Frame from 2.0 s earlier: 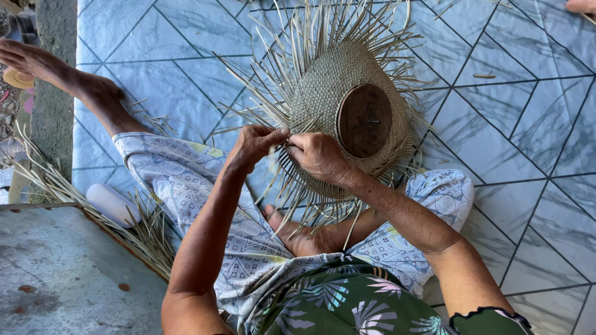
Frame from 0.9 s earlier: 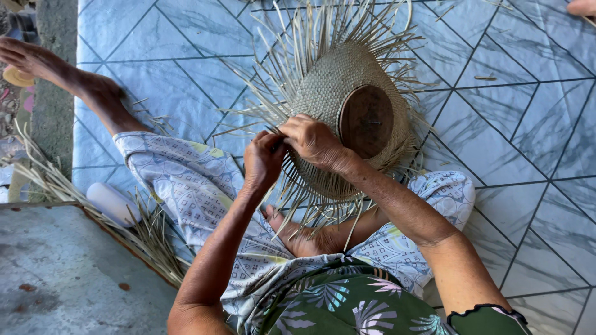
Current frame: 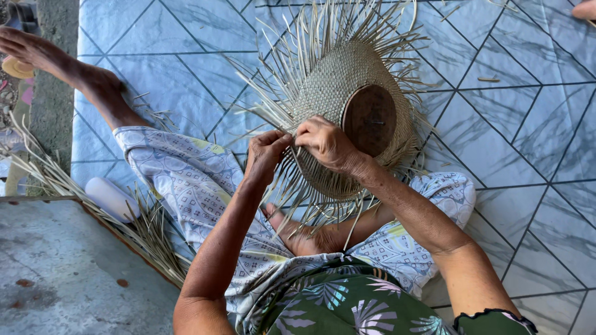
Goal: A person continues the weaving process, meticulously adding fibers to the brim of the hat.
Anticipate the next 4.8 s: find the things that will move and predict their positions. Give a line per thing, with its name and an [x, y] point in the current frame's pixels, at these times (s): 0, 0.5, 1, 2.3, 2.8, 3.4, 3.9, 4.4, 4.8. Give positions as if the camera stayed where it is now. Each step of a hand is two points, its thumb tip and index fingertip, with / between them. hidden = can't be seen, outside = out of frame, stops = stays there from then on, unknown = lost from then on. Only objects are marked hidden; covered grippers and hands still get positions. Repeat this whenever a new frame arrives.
right hand: [298, 143]/[297, 145] [299, 144]/[296, 144] [293, 137]/[293, 135] [294, 141]/[301, 137] [293, 151]/[299, 152] [290, 135]/[282, 125] [288, 122]/[281, 125] [301, 141]/[301, 144] [284, 121]/[283, 120]

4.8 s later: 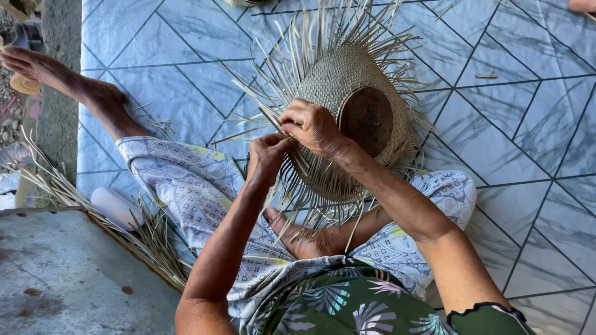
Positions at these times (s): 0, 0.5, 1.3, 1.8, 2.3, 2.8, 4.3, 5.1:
left hand: [296, 140]/[295, 143] [294, 131]/[294, 139] [292, 137]/[288, 137] [292, 133]/[284, 140] [281, 144]/[281, 139] [283, 141]/[283, 138] [288, 138]/[286, 134] [289, 137]/[288, 142]
right hand: [280, 126]/[279, 125] [300, 137]/[301, 139] [303, 130]/[294, 137] [295, 136]/[293, 134] [295, 134]/[286, 135] [295, 137]/[298, 138] [283, 127]/[277, 126] [282, 123]/[284, 125]

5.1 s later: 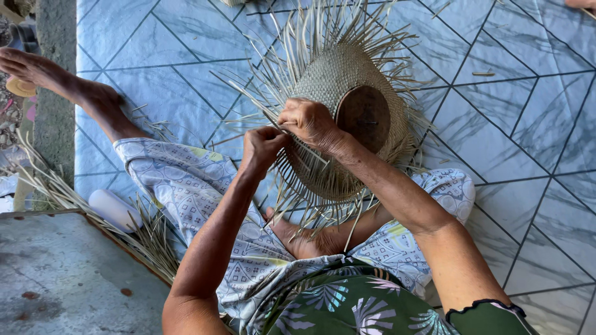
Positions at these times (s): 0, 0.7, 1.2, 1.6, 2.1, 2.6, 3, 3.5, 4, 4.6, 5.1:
left hand: [286, 138]/[285, 142] [293, 135]/[289, 137] [294, 135]/[291, 140] [304, 164]/[303, 168] [304, 168]/[306, 171] [304, 163]/[300, 167] [301, 167]/[294, 165] [301, 167]/[298, 171] [300, 164]/[297, 173] [295, 169]/[297, 166] [295, 171]/[297, 169]
right hand: [279, 124]/[280, 125] [348, 153]/[345, 150] [370, 114]/[369, 124] [372, 112]/[372, 131] [295, 155]/[294, 160] [305, 165]/[300, 163] [305, 167]/[302, 164] [304, 166]/[296, 163] [302, 172]/[313, 165] [292, 173]/[307, 175] [294, 165]/[310, 175]

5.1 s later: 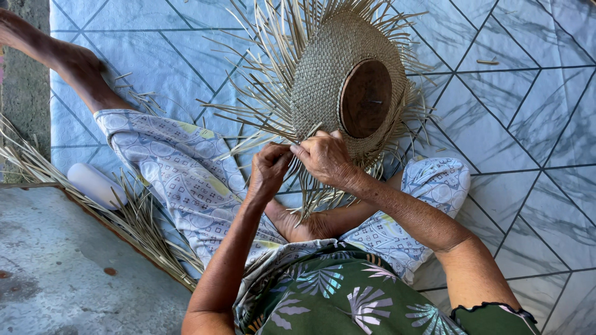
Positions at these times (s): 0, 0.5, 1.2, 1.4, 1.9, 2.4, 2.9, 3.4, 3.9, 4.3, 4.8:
left hand: [292, 153]/[294, 151] [290, 151]/[292, 150] [297, 152]/[294, 156] [296, 152]/[295, 156] [297, 149]/[295, 151] [294, 144]/[297, 150] [297, 142]/[298, 146] [301, 140]/[291, 141] [287, 132]/[289, 146] [291, 147]/[292, 146] [294, 147]/[293, 149]
right hand: [292, 147]/[308, 158] [299, 141]/[307, 143] [303, 142]/[293, 139] [302, 151]/[293, 146] [295, 145]/[297, 152] [301, 147]/[302, 150] [294, 140]/[290, 136] [305, 142]/[296, 142] [303, 147]/[302, 144] [296, 147]/[296, 147] [297, 138]/[304, 137]

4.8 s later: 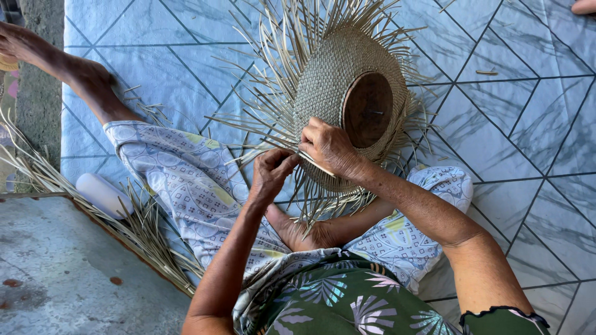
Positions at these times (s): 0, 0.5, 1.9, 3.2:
right hand: [300, 147]/[307, 146] [292, 153]/[289, 149] [302, 153]/[300, 153] [296, 156]/[302, 156]

